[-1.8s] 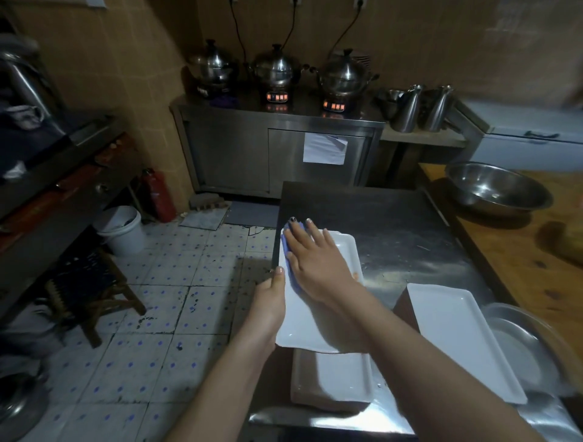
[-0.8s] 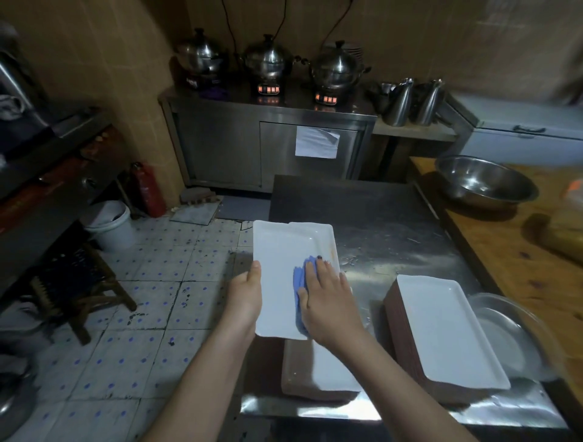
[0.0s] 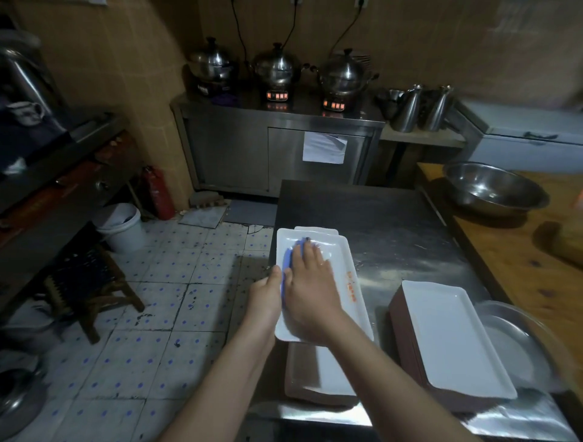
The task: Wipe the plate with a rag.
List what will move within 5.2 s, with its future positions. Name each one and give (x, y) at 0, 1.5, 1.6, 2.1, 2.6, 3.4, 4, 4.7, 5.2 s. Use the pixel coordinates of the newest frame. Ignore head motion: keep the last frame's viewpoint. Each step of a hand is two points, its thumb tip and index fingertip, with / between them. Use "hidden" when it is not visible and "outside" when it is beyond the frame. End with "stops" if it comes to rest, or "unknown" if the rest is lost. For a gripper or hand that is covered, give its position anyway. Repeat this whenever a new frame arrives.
blue rag: (291, 262) (353, 303) (359, 308) (343, 310) (345, 302) (344, 250) (341, 248) (343, 234) (326, 246)
white rectangular plate: (321, 289) (315, 327) (316, 328) (321, 330) (327, 343) (321, 355) stops
white rectangular plate: (316, 231) (316, 231) (316, 231) (316, 231) (316, 231) (337, 190) (338, 172) (343, 166) (339, 179)
left hand: (276, 265)/(291, 277) (290, 300)/(297, 320) (296, 305)/(297, 325) (294, 309)/(291, 323) (301, 320)/(292, 318) (303, 249)/(292, 256) (291, 249)/(287, 252) (305, 230)/(304, 238) (299, 223)/(310, 235)
right hand: (290, 266)/(300, 239) (356, 304)/(361, 294) (358, 310)/(367, 291) (337, 309)/(352, 286) (336, 300)/(350, 282) (344, 242)/(350, 233) (339, 239)/(343, 235) (342, 226)/(347, 214) (324, 237)/(327, 218)

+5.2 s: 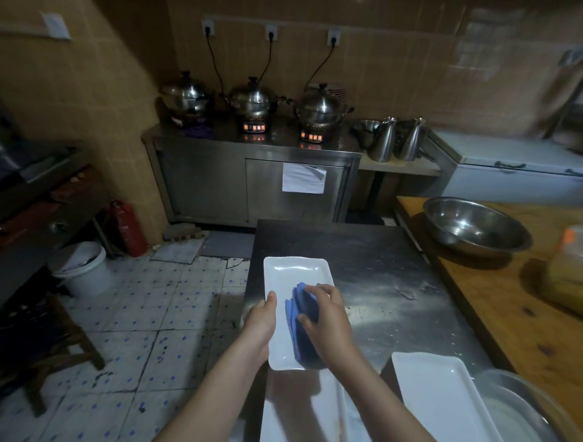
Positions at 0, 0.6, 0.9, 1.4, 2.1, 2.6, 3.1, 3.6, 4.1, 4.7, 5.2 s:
blue rag: (302, 321) (277, 365) (277, 320) (297, 372) (293, 376) (274, 325) (312, 330) (304, 335) (254, 393) (283, 397) (292, 381)
white rectangular plate: (299, 312) (293, 372) (299, 389) (282, 375) (277, 382) (304, 381) (306, 393) (301, 400) (288, 383) (286, 397) (287, 397)
left hand: (270, 290)/(284, 301) (251, 318)/(275, 339) (254, 323)/(273, 338) (240, 321)/(263, 345) (238, 328)/(259, 354) (259, 323)/(273, 339) (262, 329)/(282, 356) (254, 335)/(272, 366) (236, 330)/(256, 352) (240, 339)/(261, 369) (242, 340)/(262, 370)
right hand: (299, 310)/(302, 284) (276, 365)/(273, 324) (277, 333)/(278, 295) (291, 378)/(299, 334) (290, 370)/(299, 330) (273, 320)/(273, 286) (310, 327)/(326, 297) (301, 335)/(315, 300) (250, 411)/(254, 355) (279, 410)/(288, 358) (287, 385)/(297, 339)

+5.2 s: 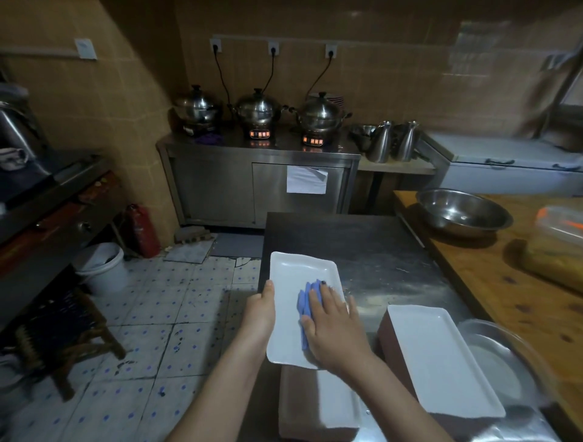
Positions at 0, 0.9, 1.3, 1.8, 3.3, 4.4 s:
blue rag: (307, 310) (311, 325) (323, 334) (358, 347) (325, 320) (319, 288)
white rectangular plate: (305, 310) (302, 334) (297, 345) (302, 367) (314, 387) (314, 387)
white rectangular plate: (301, 271) (301, 271) (301, 271) (301, 271) (301, 271) (301, 246)
left hand: (268, 278)/(284, 300) (264, 303)/(282, 323) (262, 320)/(281, 342) (283, 343)/(288, 367) (287, 314)/(272, 328) (280, 284)/(277, 293)
right hand: (303, 310)/(309, 281) (310, 319)/(312, 292) (320, 332)/(326, 306) (351, 341)/(363, 321) (329, 302)/(329, 302) (318, 277)/(323, 273)

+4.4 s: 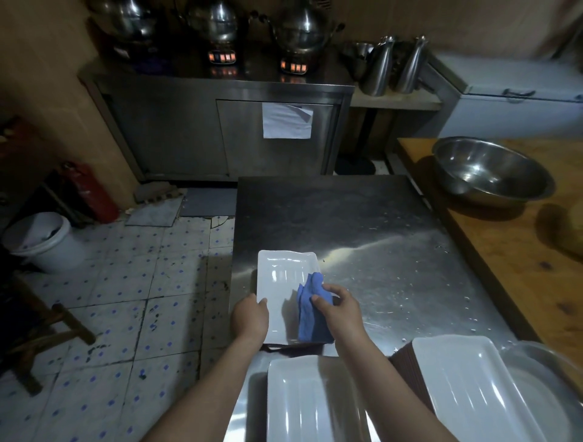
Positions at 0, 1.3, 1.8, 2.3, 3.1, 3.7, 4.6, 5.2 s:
blue rag: (313, 309) (359, 344) (343, 416) (330, 408) (347, 324) (355, 396) (320, 335) (302, 373)
white rectangular plate: (288, 297) (366, 343) (397, 408) (365, 409) (368, 416) (353, 410) (379, 408) (348, 366)
left hand: (260, 297)/(256, 308) (315, 324)/(320, 316) (314, 371)/(335, 363) (282, 370)/(311, 370) (295, 381)/(322, 390) (291, 382)/(321, 394) (311, 380)/(331, 369) (284, 350)/(314, 352)
right hand: (312, 293)/(319, 285) (364, 326)/(373, 284) (336, 397)/(323, 334) (328, 405)/(328, 339) (348, 321)/(354, 277) (360, 386)/(365, 334) (323, 328)/(317, 284) (298, 394)/(303, 331)

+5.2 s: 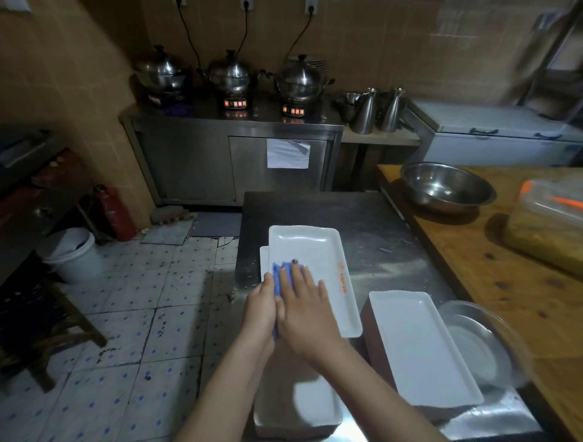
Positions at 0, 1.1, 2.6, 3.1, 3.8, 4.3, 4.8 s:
blue rag: (281, 283) (304, 331) (323, 336) (321, 335) (308, 275) (303, 269) (313, 267)
white rectangular plate: (312, 283) (296, 307) (288, 344) (284, 347) (295, 379) stops
white rectangular plate: (264, 262) (264, 262) (264, 262) (264, 262) (264, 262) (280, 230) (281, 222)
left hand: (271, 272)/(291, 276) (257, 295)/(278, 309) (261, 351)/(265, 373) (267, 352)/(264, 352) (259, 273)/(258, 287) (271, 277)/(262, 282) (264, 265)/(265, 272)
right hand: (278, 292)/(283, 259) (305, 334)/(304, 302) (318, 332)/(320, 322) (321, 329)/(321, 320) (306, 264)/(308, 266) (302, 258)/(305, 262) (312, 257)/(313, 260)

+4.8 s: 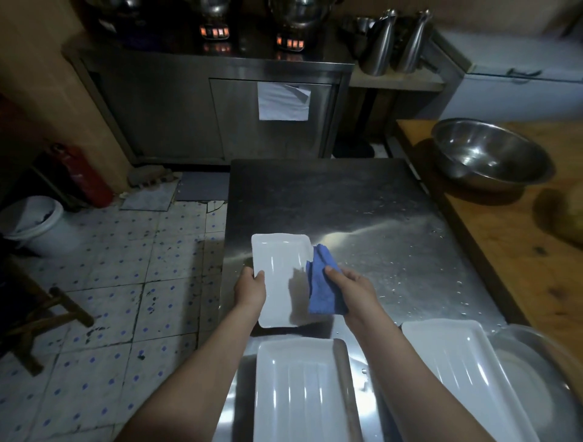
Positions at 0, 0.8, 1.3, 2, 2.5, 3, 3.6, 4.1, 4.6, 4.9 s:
blue rag: (324, 282) (335, 297) (338, 376) (278, 350) (326, 363) (333, 335) (326, 349) (283, 336) (283, 309) (309, 320)
white rectangular plate: (286, 280) (313, 292) (364, 406) outside outside outside outside outside outside outside
left hand: (259, 271)/(260, 280) (267, 260)/(283, 267) (286, 337)/(312, 339) (260, 381)/(289, 381) (240, 380)/(277, 405) (256, 383)/(287, 398) (257, 382)/(286, 385) (244, 375)/(274, 394) (263, 371)/(281, 358) (246, 372)/(278, 403)
right hand: (323, 269)/(324, 270) (331, 278)/(338, 258) (344, 358)/(348, 298) (277, 350)/(268, 296) (332, 365)/(337, 309) (342, 336)/(342, 288) (335, 350)/(346, 300) (292, 335)/(286, 284) (272, 339)/(260, 287) (309, 327)/(304, 281)

